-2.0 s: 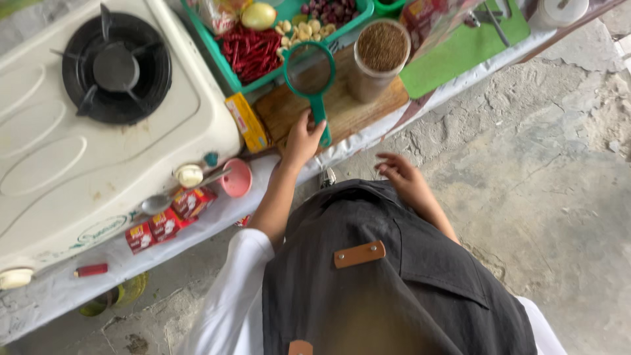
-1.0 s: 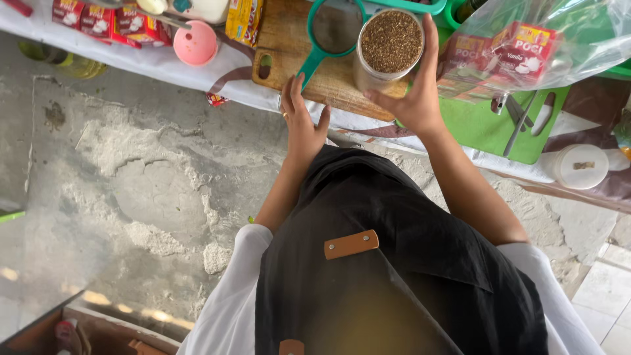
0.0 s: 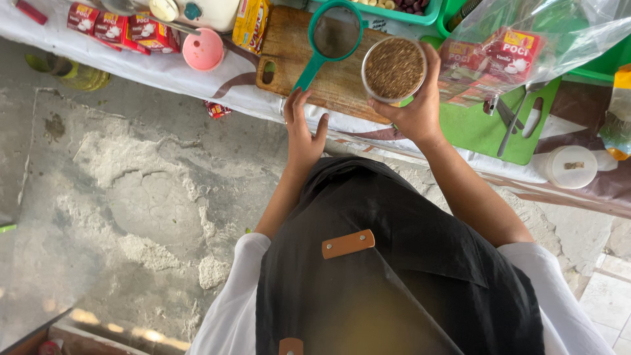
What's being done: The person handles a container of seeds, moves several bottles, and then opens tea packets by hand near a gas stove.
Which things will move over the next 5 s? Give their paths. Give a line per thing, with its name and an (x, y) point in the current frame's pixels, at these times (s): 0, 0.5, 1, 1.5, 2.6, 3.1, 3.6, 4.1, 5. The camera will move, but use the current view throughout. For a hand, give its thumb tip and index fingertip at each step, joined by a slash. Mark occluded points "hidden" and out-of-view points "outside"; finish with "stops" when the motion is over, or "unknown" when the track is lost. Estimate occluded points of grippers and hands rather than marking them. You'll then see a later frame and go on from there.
clear jar of brown seeds: (393, 71) (392, 72) (378, 123) (403, 133) (348, 78) (347, 77) (357, 83) (355, 77) (351, 71)
translucent white jar lid: (572, 167) (572, 167) (572, 167) (572, 167) (319, 62) (313, 59) (331, 67) (317, 60) (322, 56)
left hand: (327, 115)/(310, 91) (336, 113)/(318, 84) (372, 156)/(367, 86) (410, 168)/(403, 104) (353, 112)/(329, 49) (352, 112)/(326, 32) (354, 115)/(345, 45) (352, 111)/(343, 41) (354, 107)/(337, 43)
right hand: (371, 101)/(425, 45) (369, 104)/(421, 50) (358, 157)/(405, 84) (515, 147)/(579, 128) (323, 92)/(314, 33) (323, 92)/(307, 37) (326, 89)/(349, 31) (331, 102)/(310, 45) (314, 91)/(332, 21)

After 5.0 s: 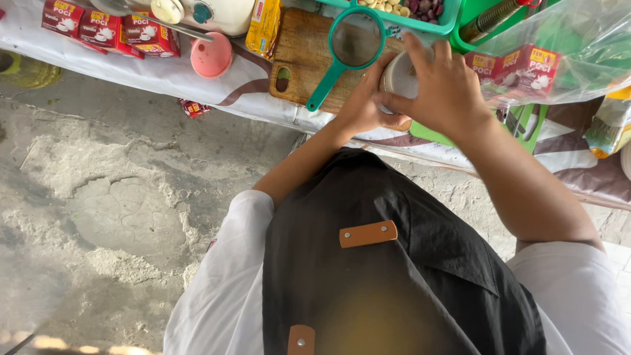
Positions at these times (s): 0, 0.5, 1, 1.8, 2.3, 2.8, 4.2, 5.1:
clear jar of brown seeds: (396, 83) (395, 83) (399, 89) (392, 90) (388, 98) (391, 89) (403, 77) (410, 76)
translucent white jar lid: (406, 76) (405, 75) (414, 80) (423, 77) (414, 73) (422, 77) (407, 73) (403, 65)
left hand: (406, 120)/(395, 56) (408, 120)/(396, 54) (410, 122)/(398, 57) (396, 123)/(395, 49) (406, 111)/(395, 71) (397, 123)/(401, 52) (422, 103)/(396, 40) (423, 100)/(403, 44)
right hand: (380, 107)/(406, 38) (380, 96)/(428, 42) (415, 76)/(441, 12) (392, 116)/(379, 71) (381, 91)/(387, 64) (391, 117)/(385, 73) (397, 50)/(385, 43) (404, 84)/(398, 50)

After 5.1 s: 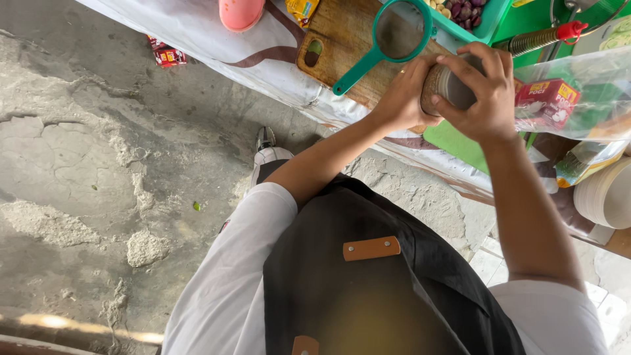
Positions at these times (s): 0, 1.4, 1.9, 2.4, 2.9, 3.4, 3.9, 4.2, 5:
clear jar of brown seeds: (437, 91) (437, 92) (421, 90) (419, 105) (432, 93) (379, 110) (42, 322) outside outside
translucent white jar lid: (458, 82) (463, 83) (443, 81) (445, 101) (452, 75) (364, 8) outside outside outside
left hand: (441, 118)/(440, 57) (439, 121)/(434, 61) (436, 121)/(424, 66) (426, 130)/(419, 68) (433, 127)/(422, 60) (353, 146)/(306, 36) outside outside outside
right hand: (437, 99)/(444, 64) (460, 98)/(478, 53) (419, 93)/(433, 58) (423, 110)/(423, 88) (485, 77)/(505, 15) (391, 180)/(414, 60) (135, 306)/(45, 263) (83, 344)/outside outside

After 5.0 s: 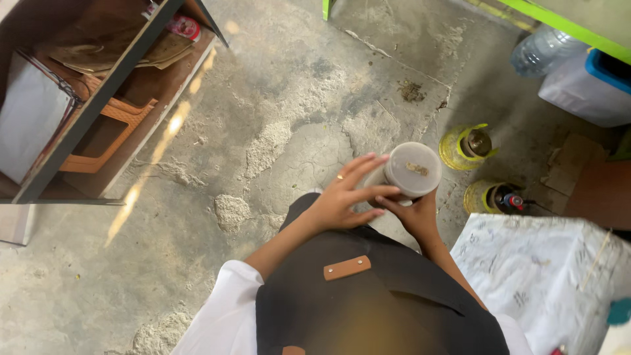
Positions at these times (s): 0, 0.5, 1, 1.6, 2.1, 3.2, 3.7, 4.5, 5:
clear jar of brown seeds: (396, 183) (418, 83) outside outside (389, 16) hidden hidden hidden hidden
translucent white jar lid: (414, 169) (450, 68) outside outside (410, 5) hidden hidden hidden hidden
left hand: (384, 214)/(395, 192) (365, 85)/(369, 69) (355, 38)/(362, 26) (333, 22)/(341, 11) (333, 40)/(343, 30) outside outside outside outside
right hand: (382, 198)/(412, 165) (405, 95)/(436, 69) (426, 4)/outside outside (369, 32)/(408, 17) outside/(191, 340) outside outside outside

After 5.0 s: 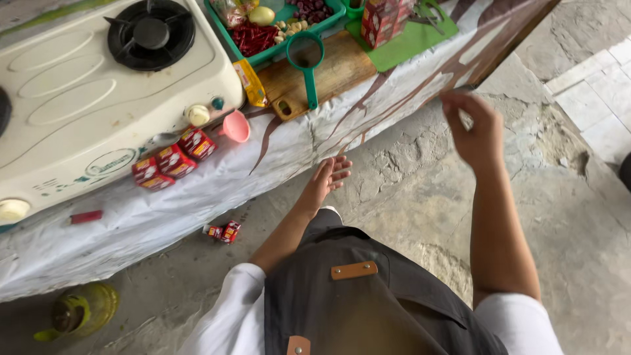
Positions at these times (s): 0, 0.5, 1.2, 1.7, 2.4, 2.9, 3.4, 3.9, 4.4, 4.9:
clear plastic bag of red tea boxes: (386, 20) outside (377, 2) (369, 18) (358, 36) (369, 20) (391, 35) (396, 47) (398, 61) (366, 47)
small red Poci tea box: hidden hidden hidden hidden (440, 14) outside stops
left hand: (329, 162)/(343, 159) (375, 65)/(364, 54) (391, 34)/(341, 6) (380, 36)/(342, 11) (373, 37)/(336, 8) (382, 17)/outside (409, 36)/outside (399, 75)/(391, 57) (391, 61)/(379, 48) (381, 30)/(369, 30)
right hand: (447, 110)/(443, 99) outside outside outside (434, 41)/outside (355, 50)/(338, 25) (389, 12)/(376, 4) (406, 26)/(379, 27) (414, 23)/outside outside

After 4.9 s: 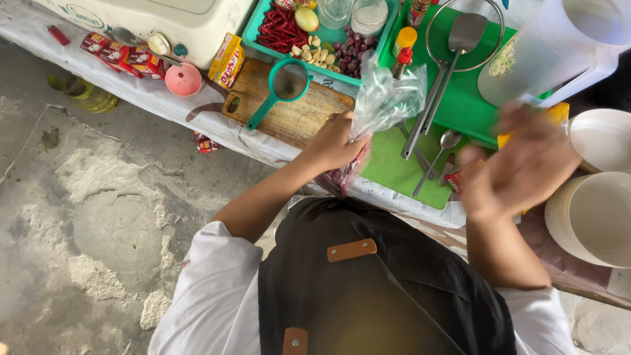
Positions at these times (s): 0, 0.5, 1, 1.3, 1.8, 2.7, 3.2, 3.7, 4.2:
clear plastic bag of red tea boxes: (363, 138) (343, 170) (427, 48) (393, 164) (378, 115) (338, 119) (330, 117) (326, 117) (336, 128)
left hand: (370, 141)/(366, 129) (362, 169)/(354, 147) (387, 70)/(387, 58) (391, 125)/(405, 120) (359, 93)/(359, 79) (338, 111)/(333, 95) (331, 110)/(326, 91) (329, 111)/(320, 81) (309, 99)/(313, 71)
right hand: (430, 158)/(459, 129) (387, 164)/(383, 159) (403, 119)/(376, 104) (406, 101)/(395, 94) (376, 84)/(370, 76) (346, 111)/(348, 102) (341, 112)/(347, 104) (339, 116)/(340, 108) (366, 115)/(358, 113)

